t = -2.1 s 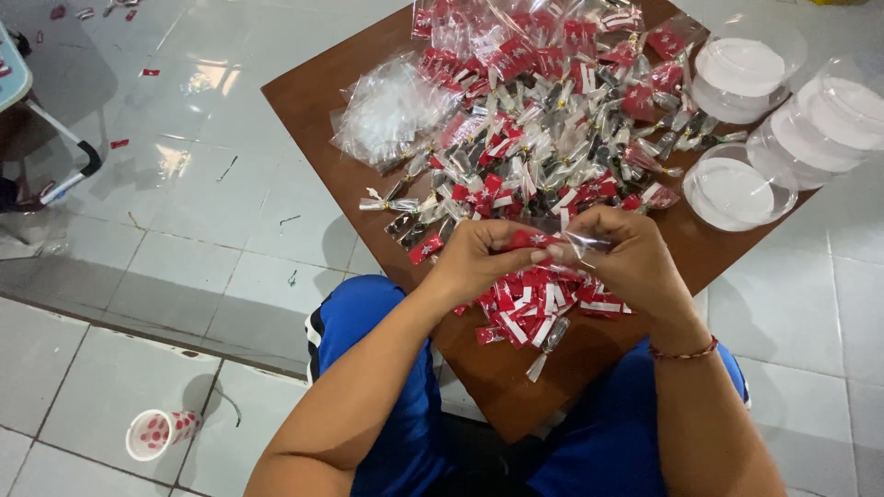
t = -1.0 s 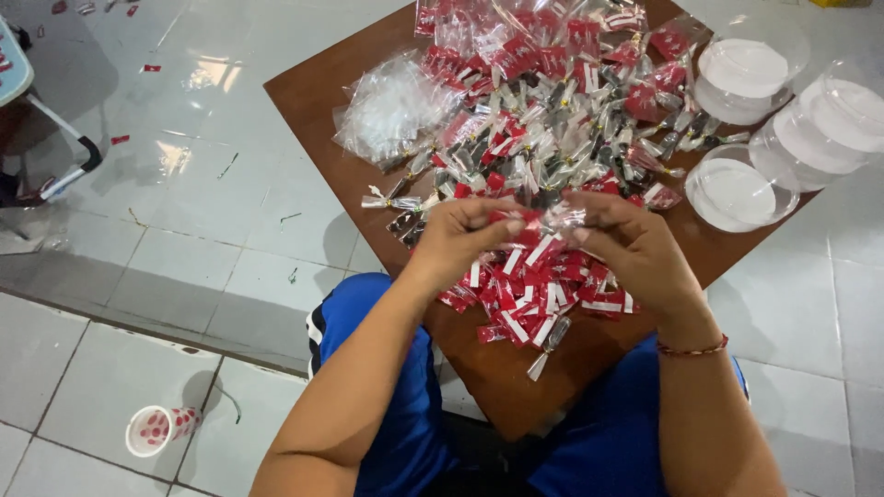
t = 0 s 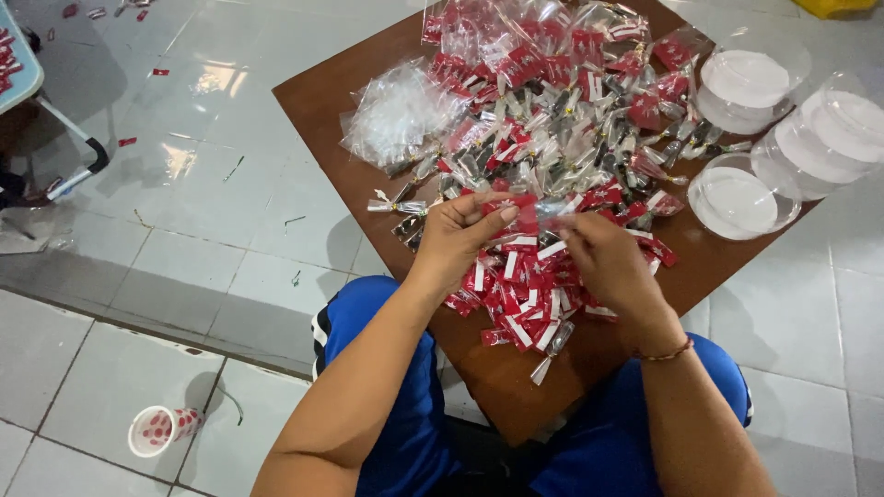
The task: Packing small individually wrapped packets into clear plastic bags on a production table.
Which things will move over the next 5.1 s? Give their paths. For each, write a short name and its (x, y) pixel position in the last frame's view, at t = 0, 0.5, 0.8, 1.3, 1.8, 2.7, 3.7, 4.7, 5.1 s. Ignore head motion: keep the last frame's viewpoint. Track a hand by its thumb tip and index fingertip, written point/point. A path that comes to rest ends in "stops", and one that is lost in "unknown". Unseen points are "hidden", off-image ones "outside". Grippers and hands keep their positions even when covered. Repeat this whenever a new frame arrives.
clear plastic bag with red packets: (533, 213) (537, 221) (537, 219) (546, 226) (558, 238) (559, 246) (558, 245) (555, 232) (541, 219)
small red and white packet: hidden (589, 201) (581, 206) (574, 212) (568, 222) (551, 238) (549, 240) hidden hidden
left hand: (514, 211)/(510, 195) (512, 215)/(508, 199) (512, 218)/(509, 201) (533, 226)/(531, 208) (536, 246)/(536, 227) (549, 258)/(551, 242) (545, 252)/(547, 238) (538, 237)/(537, 223) (539, 228)/(532, 212)
right hand: (562, 231)/(550, 225) (611, 206)/(604, 188) (594, 210)/(594, 195) (584, 221)/(599, 203) (576, 224)/(597, 208) (569, 243)/(576, 226) (571, 243)/(569, 232) (626, 205)/(610, 188) (568, 220)/(562, 205)

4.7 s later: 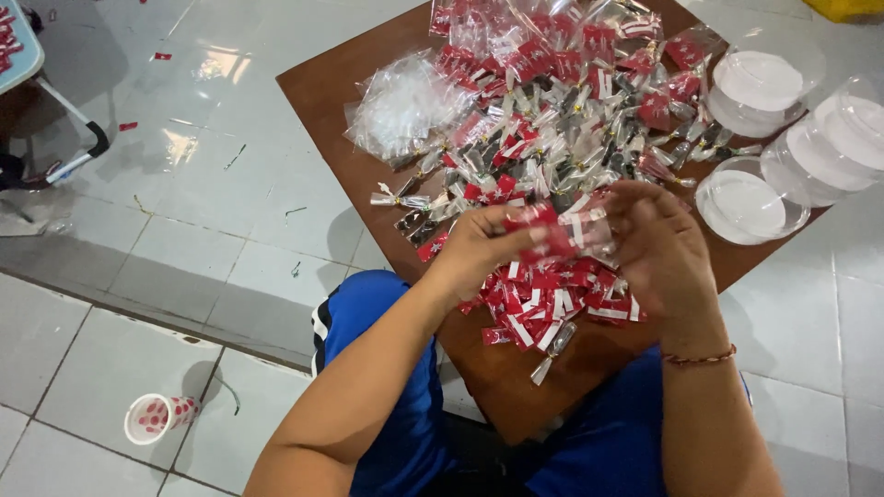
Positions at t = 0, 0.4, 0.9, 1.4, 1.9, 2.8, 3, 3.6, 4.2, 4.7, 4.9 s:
clear plastic bag with red packets: (561, 231) (548, 217) (554, 232) (554, 250) (557, 250) (589, 103) (588, 69) (557, 63) (566, 72) stops
clear plastic bag: hidden hidden hidden hidden hidden hidden hidden hidden (460, 119) (484, 116) (519, 180)
left hand: (544, 235)/(543, 220) (546, 226)/(539, 209) (530, 225)/(532, 231) (538, 241)/(535, 200) (535, 244)/(545, 232) (542, 291)/(556, 276) (549, 295)/(564, 283) (556, 302)/(572, 289) (546, 310)/(551, 308) (549, 271)/(555, 264) (522, 227)/(512, 214)
right hand: (635, 205)/(619, 186) (575, 218)/(570, 203) (577, 230)/(566, 220) (582, 244)/(567, 237) (588, 240)/(582, 231) (609, 90)/(604, 88) (602, 57)/(596, 54) (555, 47)/(554, 32) (467, 133)/(471, 130) (512, 119)/(501, 107) (544, 178)/(534, 163)

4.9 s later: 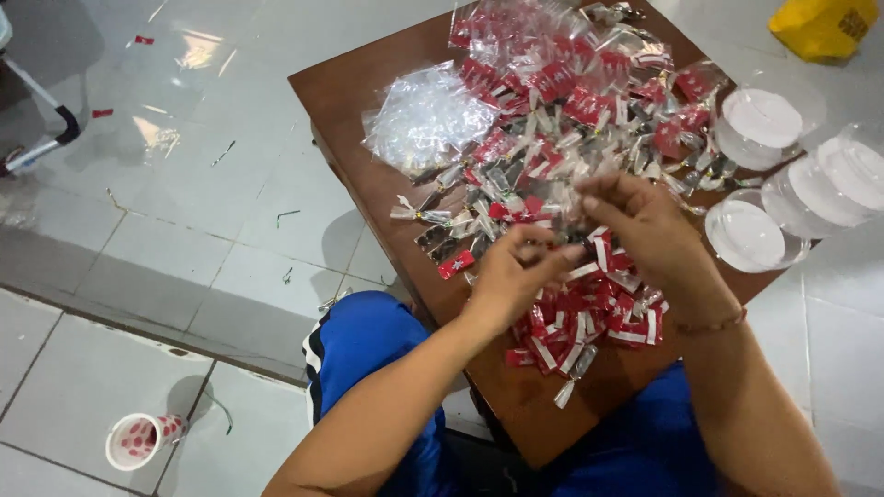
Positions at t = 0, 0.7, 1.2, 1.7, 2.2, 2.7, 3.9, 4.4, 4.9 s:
clear plastic bag: (561, 207) (594, 279) (581, 281) (585, 287) (584, 289) (592, 282) (582, 282) (588, 278) (597, 282)
left hand: (573, 257)/(550, 240) (594, 254)/(595, 256) (576, 261)/(580, 292) (582, 262)/(586, 305) (587, 261)/(587, 303) (573, 253)/(574, 285) (575, 253)/(582, 298) (563, 245)/(581, 274) (588, 255)/(594, 267)
right hand: (589, 207)/(577, 191) (611, 237)/(599, 245) (592, 265)/(591, 274) (594, 261)/(598, 258) (574, 276)/(585, 269) (625, 255)/(624, 244) (593, 261)/(585, 277) (616, 254)/(602, 271) (620, 256)/(604, 273)

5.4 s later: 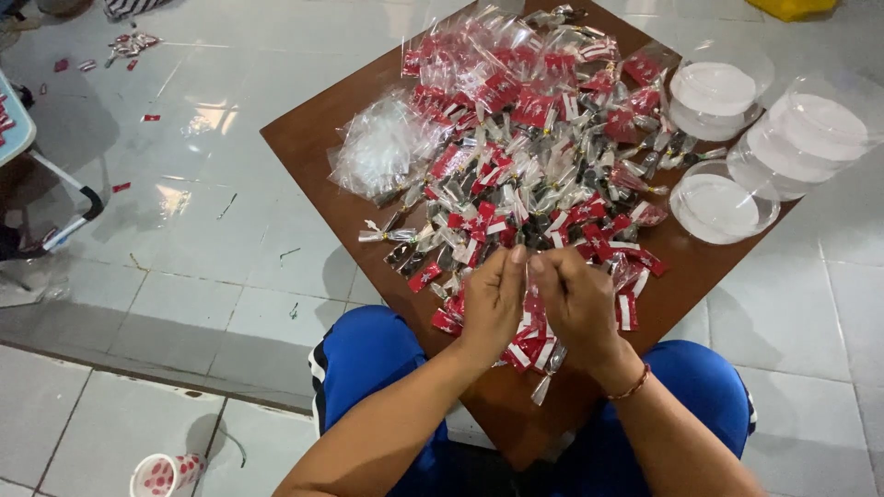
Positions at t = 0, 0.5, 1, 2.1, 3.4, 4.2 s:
clear plastic bag: (530, 279) (533, 283) (536, 270) (527, 277) (567, 275) (560, 283)
left hand: (518, 253)/(530, 284) (525, 254)/(534, 293) (507, 247)/(520, 263) (516, 250)/(528, 270) (554, 272)/(562, 266) (557, 292)/(566, 289)
right hand: (536, 259)/(535, 272) (538, 254)/(539, 275) (575, 241)/(567, 262) (539, 252)/(535, 264) (610, 225)/(569, 260) (567, 234)/(570, 269)

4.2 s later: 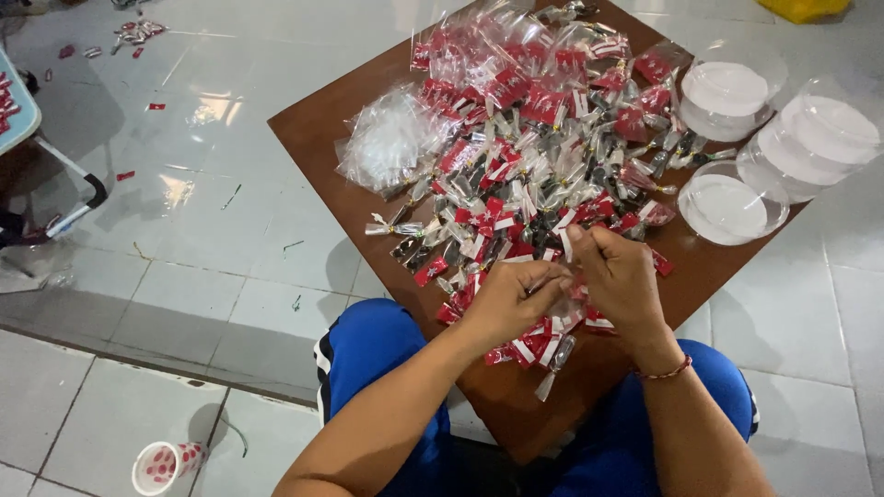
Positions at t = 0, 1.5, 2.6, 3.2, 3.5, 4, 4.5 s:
clear plastic bag: (569, 279) (546, 266) (528, 273) (549, 279) stops
left hand: (567, 288)/(576, 285) (538, 241)/(536, 234) (519, 239)/(531, 265) (535, 264)/(543, 259) (540, 272)/(549, 267) stops
right hand: (577, 230)/(579, 266) (556, 239)/(554, 265) (529, 271)/(539, 275) (559, 246)/(562, 217) (548, 257)/(547, 255) (549, 263)/(547, 262) (546, 270)/(543, 263)

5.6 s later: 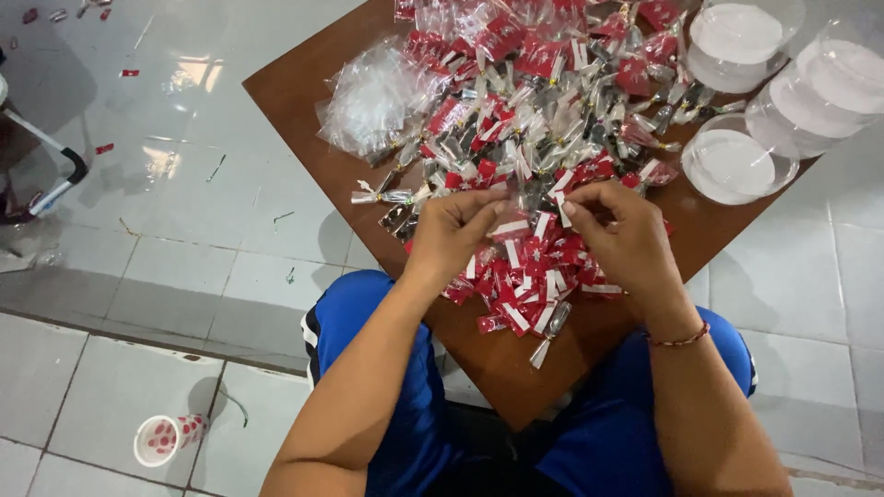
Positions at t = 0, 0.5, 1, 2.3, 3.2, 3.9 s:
clear plastic bag: (525, 217) (521, 213) (526, 215) (537, 231) stops
small red and white packet: hidden hidden (586, 171) (549, 227) (542, 229) (536, 228)
left hand: (500, 210)/(508, 196) (511, 212)/(512, 191) (519, 223)/(516, 196) (526, 225)/(527, 205) (538, 237)/(538, 216) (535, 235)/(533, 215)
right hand: (566, 207)/(567, 201) (513, 266)/(524, 248) (600, 187)/(603, 171) (542, 235)/(548, 227) (560, 211)/(542, 217) (562, 216)/(553, 220)

